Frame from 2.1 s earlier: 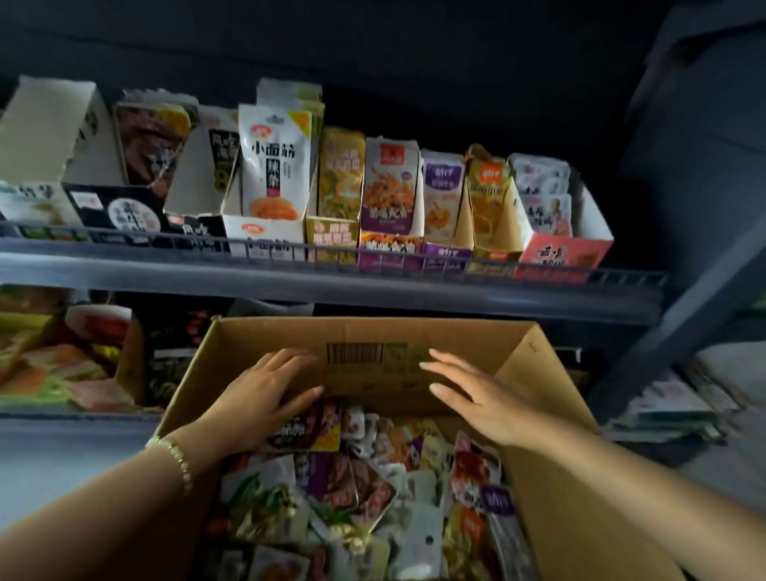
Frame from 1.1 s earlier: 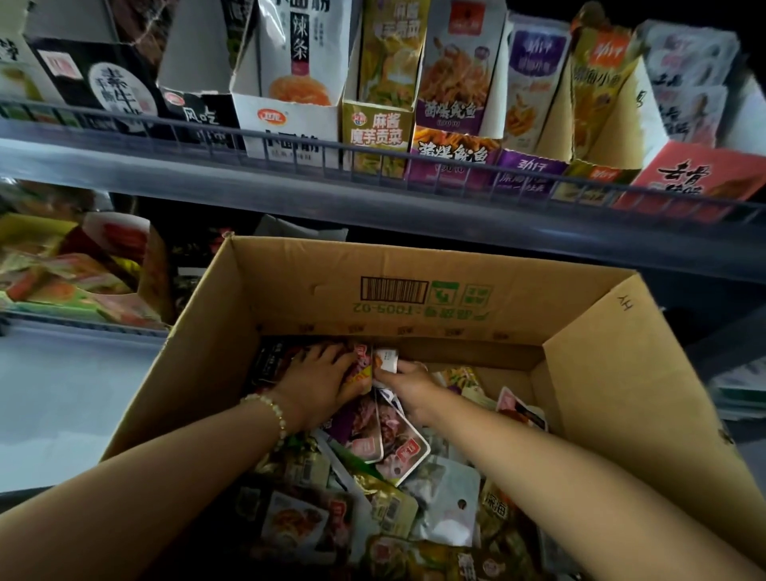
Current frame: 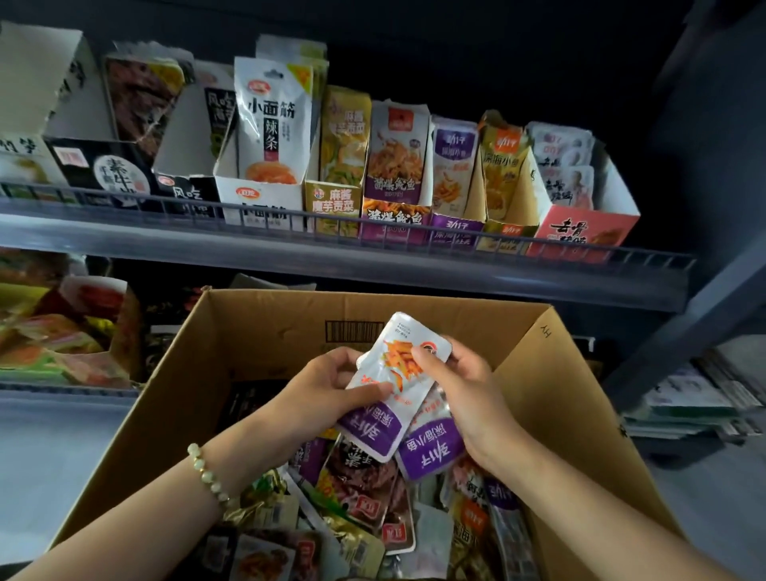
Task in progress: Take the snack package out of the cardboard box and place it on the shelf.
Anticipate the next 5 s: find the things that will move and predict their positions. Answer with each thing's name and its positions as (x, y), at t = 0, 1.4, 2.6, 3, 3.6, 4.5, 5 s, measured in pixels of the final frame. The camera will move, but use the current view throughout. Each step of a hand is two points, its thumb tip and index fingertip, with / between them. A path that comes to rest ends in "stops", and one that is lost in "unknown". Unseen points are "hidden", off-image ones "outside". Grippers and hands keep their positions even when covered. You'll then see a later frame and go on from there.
purple and white fish snack packets: (397, 389) (391, 346) (531, 159) (462, 176) (450, 182) stops
left hand: (392, 387)/(379, 373) (358, 332)/(386, 355) (445, 187)/(444, 159) (444, 220)/(444, 218) (442, 217)/(440, 220) (385, 357)/(380, 314) (346, 457)/(338, 427)
right hand: (411, 349)/(408, 344) (424, 343)/(399, 342) (546, 146)/(549, 135) (460, 172)/(472, 159) (453, 170)/(452, 125) (442, 366)/(426, 314) (395, 455)/(409, 444)

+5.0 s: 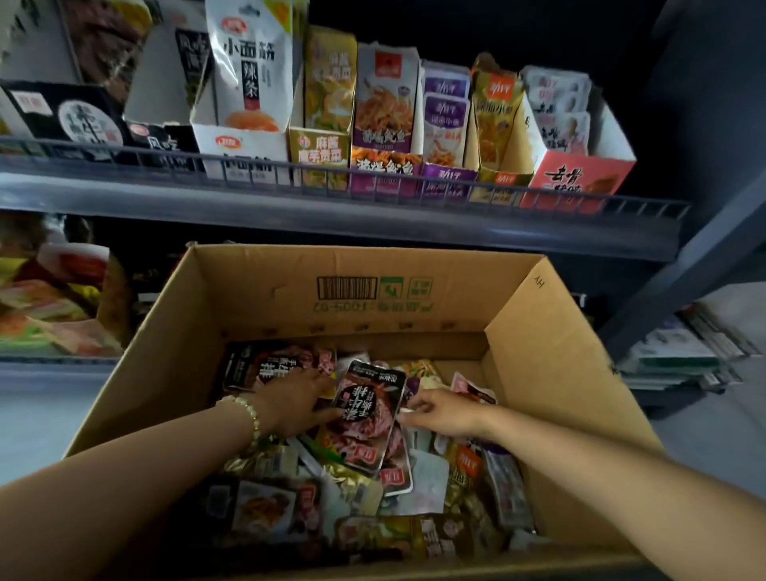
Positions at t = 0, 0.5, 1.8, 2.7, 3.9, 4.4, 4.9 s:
black vegetarian steak packets: (363, 413) (373, 399) (384, 316) (262, 58) (108, 58) (100, 47) (100, 47)
left hand: (343, 413)/(333, 387) (357, 383)/(343, 340) (365, 315)/(339, 311) (143, 117)/(154, 108) (70, 100)/(76, 83) (117, 232)/(133, 202) (194, 320)/(180, 269)
right hand: (391, 410)/(404, 401) (390, 398)/(392, 397) (413, 300)/(413, 281) (268, 37)/(287, 4) (98, 40)/outside (203, 176)/(175, 121) (303, 377)/(312, 350)

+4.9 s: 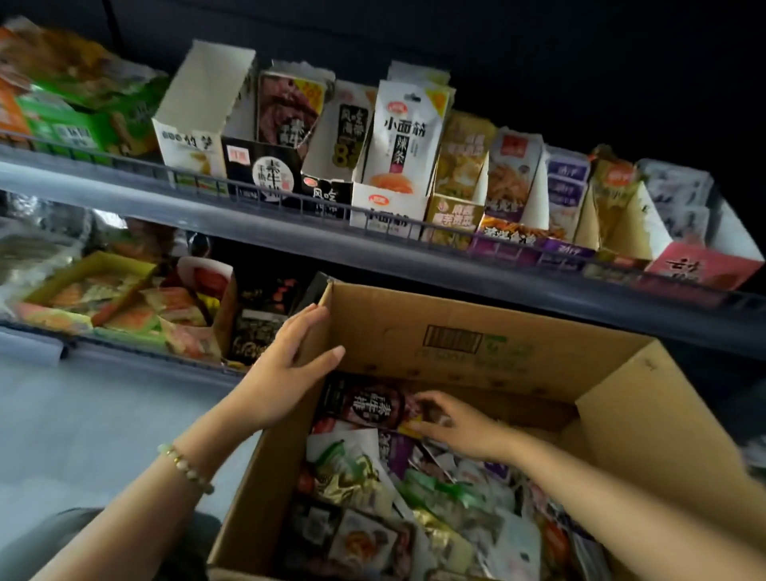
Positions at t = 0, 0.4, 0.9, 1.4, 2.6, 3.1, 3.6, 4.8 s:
black vegetarian steak packets: (373, 406) (374, 404) (397, 401) (489, 394) (541, 354) (567, 350) (540, 360) (368, 69)
purple and white squid snack packet: (397, 450) (396, 453) (412, 464) (567, 429) (504, 426) (477, 342) (482, 350) (206, 142)
gold fish snack packet: hidden hidden hidden hidden (488, 315) (452, 270) (478, 282) (151, 75)
black vegetarian steak packets: hidden hidden hidden hidden (466, 346) (422, 317) (443, 325) (146, 137)
left hand: (341, 350)/(330, 302) (345, 350)/(331, 299) (348, 353)/(331, 301) (496, 395)/(481, 339) (533, 378)/(537, 390) (489, 330)/(491, 329) (520, 387)/(512, 354) (220, 133)/(217, 122)
right hand: (406, 418)/(408, 392) (390, 423)/(402, 436) (422, 432)/(434, 441) (529, 353)/(519, 351) (557, 337)/(519, 332) (580, 328)/(560, 321) (557, 340)/(585, 284) (380, 61)/(399, 37)

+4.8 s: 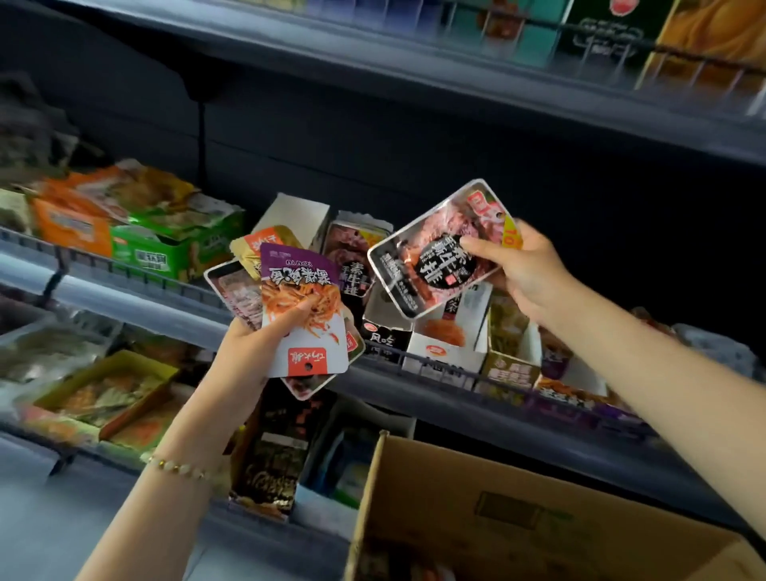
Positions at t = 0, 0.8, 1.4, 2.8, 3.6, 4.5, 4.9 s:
black vegetarian steak packets: (445, 248) (345, 261) stops
purple and white squid snack packet: (303, 311) (280, 312) (329, 322) (665, 401) (555, 344) (565, 317) (565, 317)
gold fish snack packet: (263, 249) (232, 257) (282, 265) (553, 379) (518, 334) (587, 418) (680, 453)
black vegetarian steak packets: (245, 300) (228, 307) (270, 315) (545, 425) (512, 379) (539, 403) (601, 411)
left hand: (314, 300)/(308, 285) (292, 301)/(284, 290) (337, 315)/(334, 301) (550, 362)/(545, 376) (522, 326)/(512, 333) (598, 421)/(582, 398) (633, 408)/(618, 391)
right hand: (458, 243)/(474, 225) (350, 257)/(357, 226) (372, 301)/(376, 298) (686, 396)/(677, 384) (552, 313)/(545, 301) (570, 377)/(564, 347) (677, 416)/(647, 401)

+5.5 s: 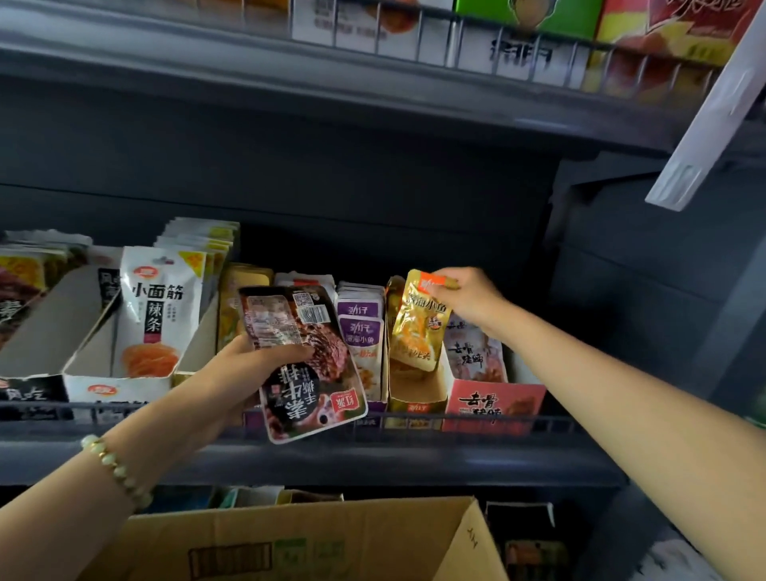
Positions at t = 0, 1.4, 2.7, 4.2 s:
gold fish snack packet: (421, 320) (409, 338) stops
black vegetarian steak packets: (303, 362) (247, 394) outside outside
left hand: (318, 352)/(305, 337) (205, 385)/(185, 350) outside outside
right hand: (424, 284)/(420, 282) (269, 381)/(274, 345) outside outside

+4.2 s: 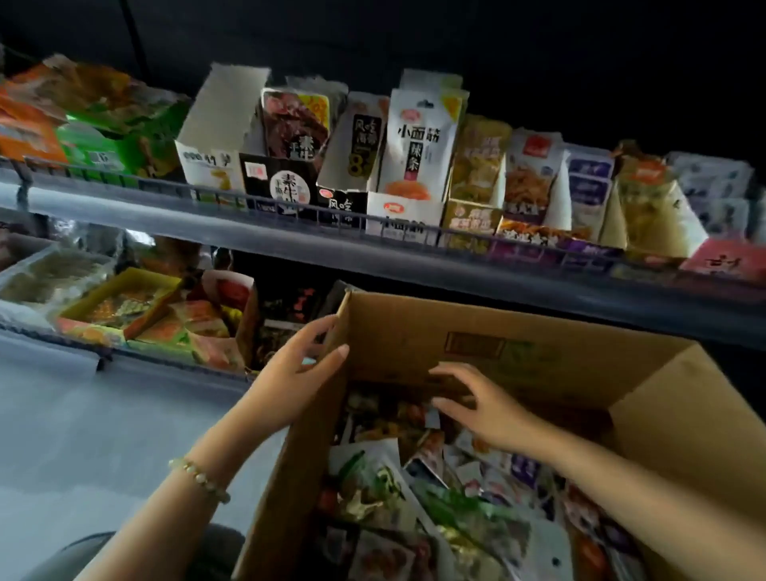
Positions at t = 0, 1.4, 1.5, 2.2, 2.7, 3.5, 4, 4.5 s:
gold fish snack packet: hidden (536, 358) (549, 351) (588, 339) (536, 372) (554, 411) (574, 373) (756, 192)
bunch of green and white snack packets: (485, 527) (526, 444) (537, 434) (501, 397) (498, 399) (505, 438) (516, 413) (565, 274)
left hand: (350, 351)/(345, 316) (559, 403)/(539, 378) (568, 399)/(554, 385) (522, 356)/(521, 367) (518, 348)/(527, 356) (559, 446)/(554, 413) (572, 405)/(548, 385) (598, 265)/(585, 252)
right hand: (429, 396)/(423, 368) (563, 360)/(540, 352) (577, 348)/(550, 345) (587, 342)/(577, 332) (595, 351)/(516, 334) (554, 361)/(550, 355) (597, 347)/(579, 331) outside

